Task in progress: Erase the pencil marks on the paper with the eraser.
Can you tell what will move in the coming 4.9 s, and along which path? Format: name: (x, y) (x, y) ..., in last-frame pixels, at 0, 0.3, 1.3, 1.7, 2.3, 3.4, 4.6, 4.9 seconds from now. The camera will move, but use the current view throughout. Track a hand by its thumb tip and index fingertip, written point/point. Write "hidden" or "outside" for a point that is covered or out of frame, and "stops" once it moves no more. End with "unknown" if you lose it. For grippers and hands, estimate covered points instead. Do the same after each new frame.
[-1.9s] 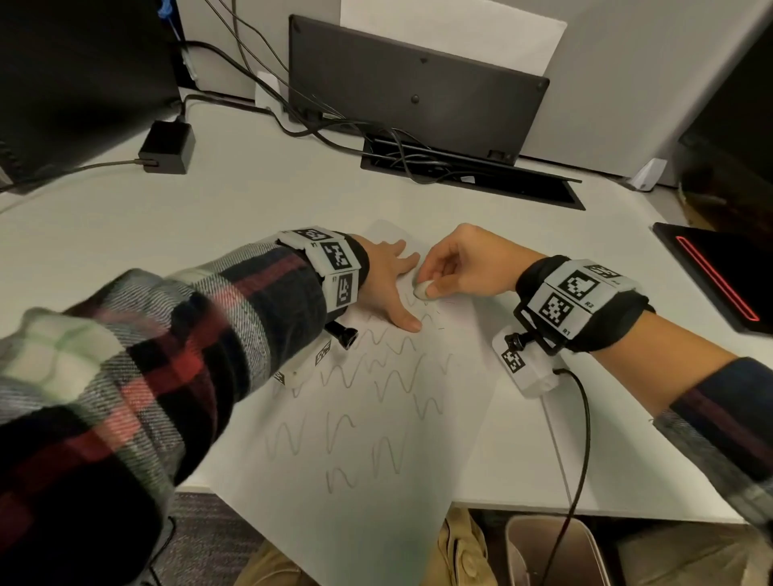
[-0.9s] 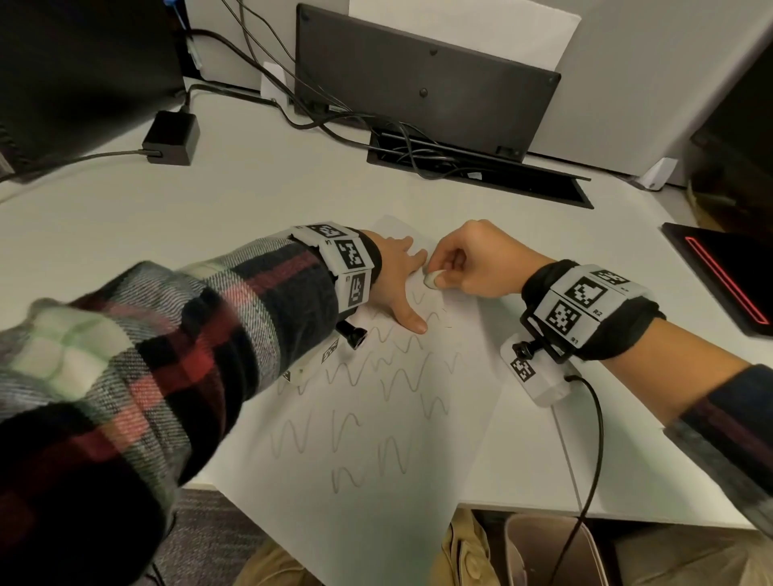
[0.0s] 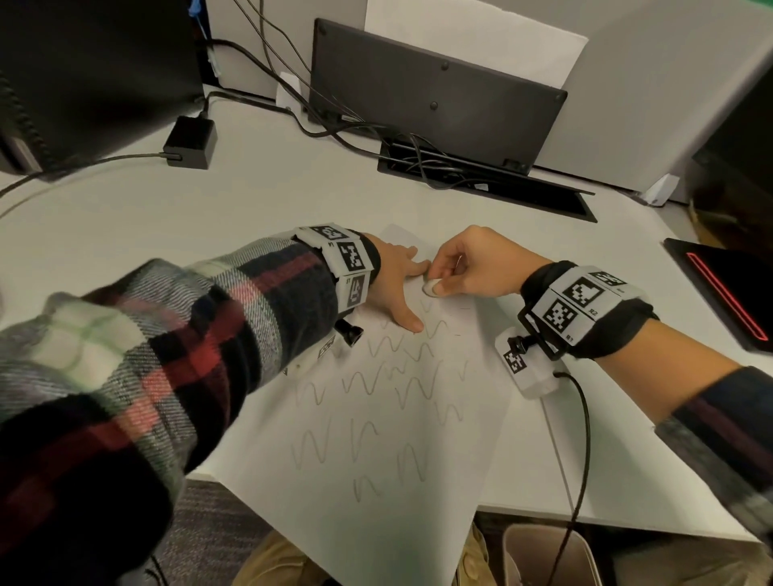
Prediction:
small white eraser: (431, 288) (428, 310) (423, 297) (421, 304) (431, 297) (452, 280) (419, 279) (419, 296)
white paper sheet with pencil scribbles: (379, 404) (379, 404) (379, 404) (379, 404) (379, 404) (381, 407) (420, 394) (418, 395)
left hand: (420, 328)/(428, 257) (421, 330)/(430, 257) (420, 329)/(423, 254) (420, 330)/(424, 255) (419, 331)/(419, 250) (411, 320)/(414, 248) stops
right hand: (429, 290)/(426, 283) (425, 310)/(422, 304) (421, 300)/(416, 293) (421, 308)/(414, 300) (428, 304)/(422, 296) (445, 281)/(450, 279) (416, 278)/(413, 274) (418, 296)/(412, 290)

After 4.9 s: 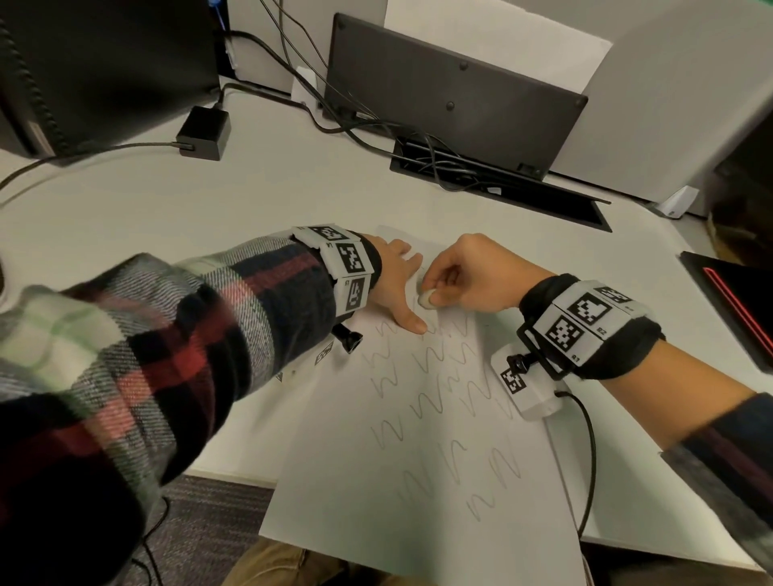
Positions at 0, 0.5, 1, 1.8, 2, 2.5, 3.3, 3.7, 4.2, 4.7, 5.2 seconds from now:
small white eraser: (426, 298) (430, 285) (434, 306) (421, 301) (421, 286) (424, 304) (418, 292) (421, 293) (418, 308) (401, 283) (403, 288)
left hand: (425, 329)/(421, 250) (425, 328)/(421, 250) (424, 328)/(420, 251) (419, 327)/(414, 248) (418, 328)/(415, 248) (418, 328)/(414, 248) (414, 330)/(412, 248) (415, 330)/(411, 247) (415, 328)/(411, 247) (398, 328)/(411, 254) (398, 329)/(409, 253)
right hand: (425, 299)/(419, 292) (427, 285)/(425, 278) (431, 309)/(425, 304) (417, 304)/(410, 297) (418, 288)/(412, 285) (421, 310)/(411, 304) (414, 296)/(408, 288) (417, 298)/(413, 292) (416, 311)/(410, 302) (401, 288)/(395, 280) (402, 295)/(395, 289)

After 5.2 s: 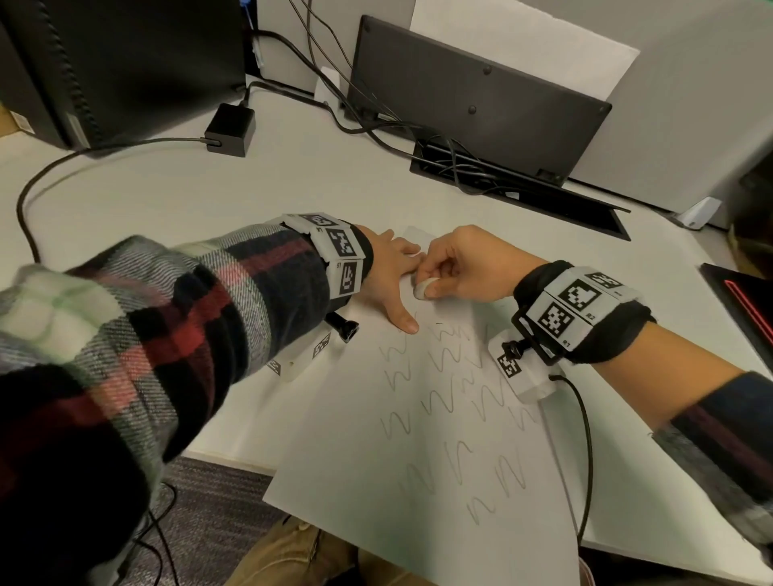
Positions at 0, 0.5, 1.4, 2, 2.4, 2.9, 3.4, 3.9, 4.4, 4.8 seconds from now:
small white eraser: (423, 289) (427, 308) (417, 308) (417, 297) (419, 302) (420, 326) (448, 285) (425, 295) (426, 311) (428, 314)
right hand: (421, 296)/(414, 290) (426, 313)/(417, 306) (416, 313)/(414, 306) (413, 301)/(415, 294) (415, 304)/(416, 300) (417, 328)/(413, 320) (443, 287)/(450, 283) (424, 300)/(417, 291) (424, 313)/(417, 307) (426, 318)/(417, 312)

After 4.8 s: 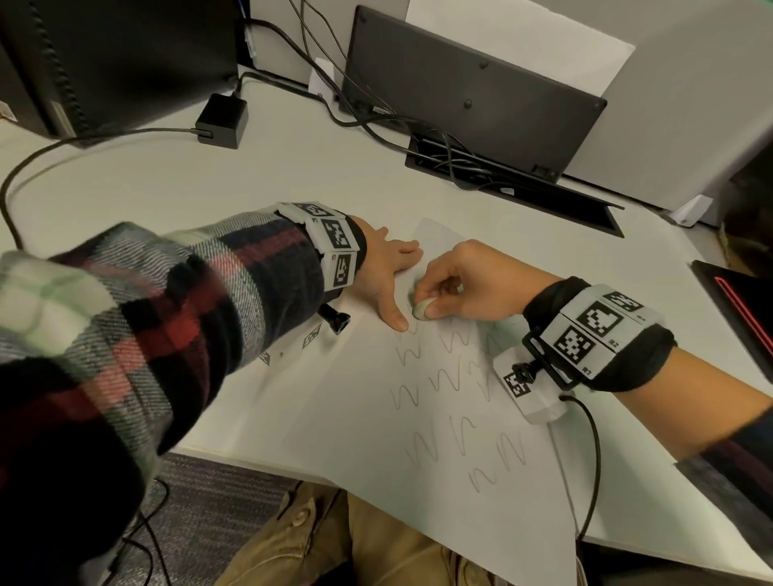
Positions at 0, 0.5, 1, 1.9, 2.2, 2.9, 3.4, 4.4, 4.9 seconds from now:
small white eraser: (423, 309) (412, 309) (409, 292) (417, 282) (417, 311) (409, 296) (431, 312) (439, 296) (448, 313)
left hand: (407, 326)/(419, 247) (407, 326)/(425, 252) (406, 326)/(429, 255) (395, 338)/(427, 252) (393, 336)/(418, 247) (394, 337)/(431, 257) (393, 337)/(416, 247) (437, 332)/(440, 253) (435, 332)/(435, 250)
right hand: (421, 313)/(412, 307) (410, 311)/(405, 305) (405, 297)/(405, 291) (416, 285)/(416, 281) (414, 313)/(410, 305) (405, 301)/(401, 292) (428, 314)/(425, 306) (438, 301)/(432, 291) (445, 320)/(435, 312)

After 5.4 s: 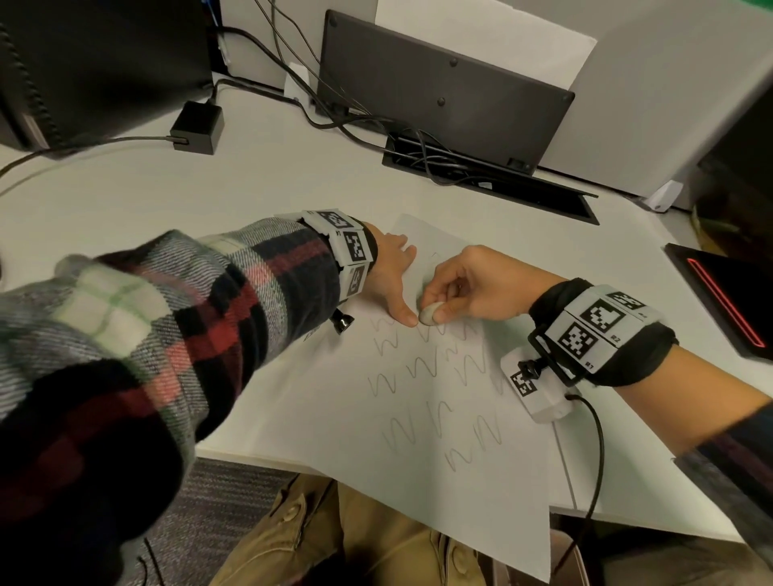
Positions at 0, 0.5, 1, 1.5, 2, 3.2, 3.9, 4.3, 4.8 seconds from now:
small white eraser: (430, 314) (433, 308) (434, 299) (435, 293) (440, 308) (437, 310) (449, 294) (451, 295) (455, 319)
left hand: (413, 322)/(411, 242) (428, 329)/(429, 251) (426, 332)/(431, 252) (427, 332)/(432, 252) (425, 332)/(429, 251) (425, 332)/(430, 250) (451, 334)/(450, 254) stops
right hand: (427, 319)/(417, 309) (431, 313)/(424, 304) (431, 304)/(425, 297) (432, 298)/(426, 291) (436, 311)/(432, 303) (433, 313)/(428, 304) (448, 299)/(445, 291) (449, 301)/(445, 294) (452, 324)/(442, 317)

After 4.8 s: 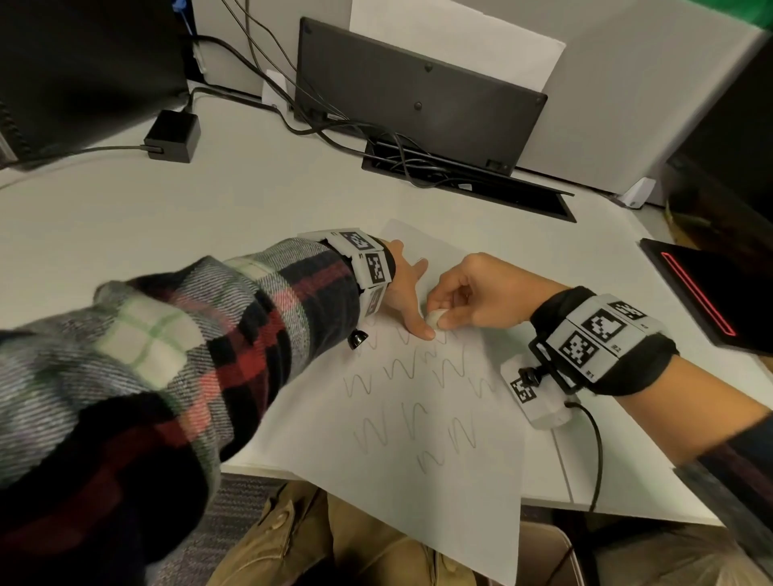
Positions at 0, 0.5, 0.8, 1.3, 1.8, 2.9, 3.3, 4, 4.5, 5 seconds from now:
small white eraser: (435, 319) (446, 287) (445, 294) (438, 298) (434, 290) (439, 293) (437, 286) (448, 313) (447, 302) (453, 319)
right hand: (433, 324)/(423, 318) (446, 295)/(442, 279) (441, 301)/(437, 287) (435, 305)/(430, 295) (431, 294)/(427, 289) (435, 300)/(429, 294) (434, 291)/(430, 282) (443, 319)/(436, 312) (442, 309)/(439, 304) (447, 326)/(447, 322)

